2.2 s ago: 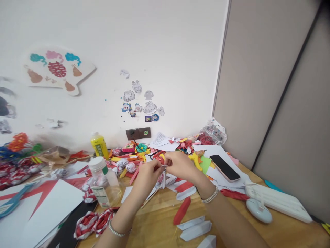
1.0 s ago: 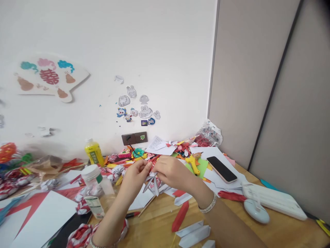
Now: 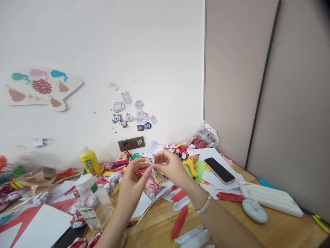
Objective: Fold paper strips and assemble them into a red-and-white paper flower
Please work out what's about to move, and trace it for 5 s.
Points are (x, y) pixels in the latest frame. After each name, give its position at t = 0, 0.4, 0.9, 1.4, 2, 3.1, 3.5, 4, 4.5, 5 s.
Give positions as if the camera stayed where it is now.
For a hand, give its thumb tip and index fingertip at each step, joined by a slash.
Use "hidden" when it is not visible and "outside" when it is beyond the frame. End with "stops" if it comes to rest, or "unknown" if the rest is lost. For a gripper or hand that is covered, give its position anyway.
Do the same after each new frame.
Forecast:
partly folded red-and-white paper flower: (152, 167) (151, 169) (150, 174) (151, 177) (150, 183) (151, 176) (152, 177) (151, 178) (146, 182) (146, 180)
left hand: (149, 167)/(145, 162) (146, 169)/(149, 165) (148, 172)/(149, 175) (147, 172)/(148, 177) (151, 177)/(150, 177) (148, 173)/(147, 178) (149, 173)/(151, 174) (148, 178)/(150, 182) (147, 168)/(147, 172) (145, 166)/(144, 172)
right hand: (153, 166)/(155, 160) (152, 166)/(152, 162) (151, 175)/(152, 171) (153, 168)/(155, 172) (152, 173)/(153, 175) (154, 168)/(154, 174) (155, 173)/(152, 174) (157, 172)/(152, 176) (150, 175)/(145, 181) (150, 176)/(142, 178)

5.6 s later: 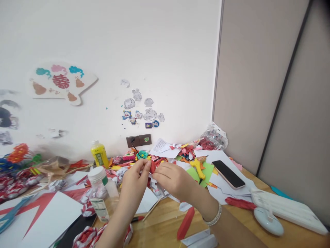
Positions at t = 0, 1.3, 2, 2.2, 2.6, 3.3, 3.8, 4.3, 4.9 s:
partly folded red-and-white paper flower: (152, 173) (155, 174) (153, 174) (153, 174) (152, 164) (159, 171) (159, 169) (160, 170) (161, 173)
left hand: (152, 162)/(153, 167) (153, 163)/(151, 167) (153, 162)/(150, 167) (153, 162)/(150, 167) (143, 158)/(141, 159) (159, 169)/(153, 166) (157, 171)/(157, 165) (154, 174)/(159, 172) (157, 173)/(157, 168)
right hand: (157, 177)/(153, 182) (153, 181)/(151, 175) (151, 181)/(151, 176) (152, 179)/(154, 180) (164, 162)/(161, 151) (161, 169)/(154, 160) (162, 165)/(160, 166) (163, 171)/(163, 171) (162, 170)/(164, 170)

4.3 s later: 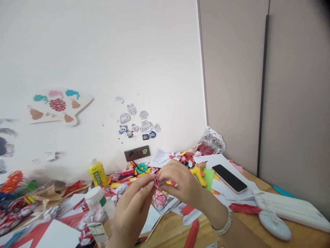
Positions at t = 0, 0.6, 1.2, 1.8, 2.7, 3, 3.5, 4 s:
partly folded red-and-white paper flower: (157, 185) (157, 187) (159, 190) (158, 193) (159, 197) stops
left hand: (151, 189)/(156, 186) (154, 187)/(154, 183) (156, 189)/(155, 189) (157, 188)/(151, 189) (157, 190)/(158, 194) (155, 192)/(156, 195) stops
right hand: (159, 186)/(159, 185) (159, 184)/(160, 184) (159, 188)/(160, 187) (156, 186)/(161, 187) (160, 189)/(161, 190) (160, 190)/(160, 193) (159, 190)/(158, 188) (162, 190)/(158, 190)

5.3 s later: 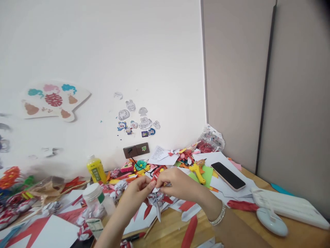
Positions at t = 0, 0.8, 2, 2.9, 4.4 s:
partly folded red-and-white paper flower: (156, 194) (151, 191) (158, 194) (160, 184) (158, 190)
left hand: (158, 181)/(153, 189) (152, 176)/(147, 187) (156, 189)/(161, 190) (153, 181)/(159, 181) (151, 188)/(155, 193)
right hand: (160, 187)/(157, 192) (152, 194)/(150, 188) (157, 184)/(159, 187) (163, 180)/(160, 179) (164, 184)/(161, 187)

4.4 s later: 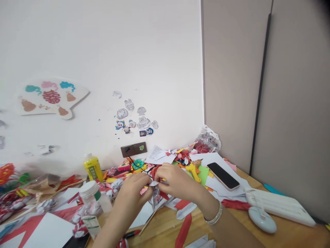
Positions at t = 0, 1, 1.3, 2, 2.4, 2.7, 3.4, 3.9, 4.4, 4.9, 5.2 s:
partly folded red-and-white paper flower: (154, 188) (152, 187) (150, 186) (149, 186) (148, 189) (149, 189) (151, 195) (138, 176) (150, 168) (152, 178) (152, 180)
left hand: (147, 186)/(151, 191) (153, 179)/(149, 188) (151, 175)/(145, 185) (151, 174)/(147, 187) (149, 173)/(145, 186) (150, 173)/(147, 185) (157, 178)/(152, 190) (140, 170)/(138, 173) (144, 169)/(147, 170) (154, 179)/(154, 176) (154, 178)/(152, 177)
right hand: (159, 182)/(157, 186) (156, 184)/(155, 190) (155, 184)/(151, 186) (150, 191)/(150, 192) (147, 208)/(146, 192) (155, 195)/(154, 184) (154, 202)/(157, 197) (155, 181)/(158, 167) (163, 159)/(161, 159) (153, 174)/(148, 173) (153, 174)/(148, 172)

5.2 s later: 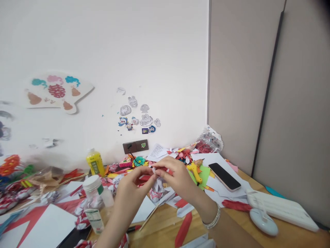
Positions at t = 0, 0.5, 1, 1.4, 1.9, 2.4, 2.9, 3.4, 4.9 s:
partly folded red-and-white paper flower: (155, 176) (156, 175) (156, 177) (155, 179) (157, 183) (156, 185) (156, 189) (156, 184) (158, 188)
left hand: (157, 175)/(155, 174) (154, 177)/(155, 169) (153, 178)/(151, 174) (151, 177)/(153, 178) (155, 181)/(154, 182) (156, 178)/(149, 183) (154, 180)/(151, 186) (152, 175)/(154, 178) (152, 183)/(155, 186)
right hand: (157, 171)/(151, 169) (158, 171)/(155, 171) (158, 173)/(156, 173) (158, 176)/(156, 178) (159, 180)/(159, 180) (157, 177)/(160, 181) (158, 178)/(157, 181) (159, 176)/(156, 176) (162, 180)/(158, 184)

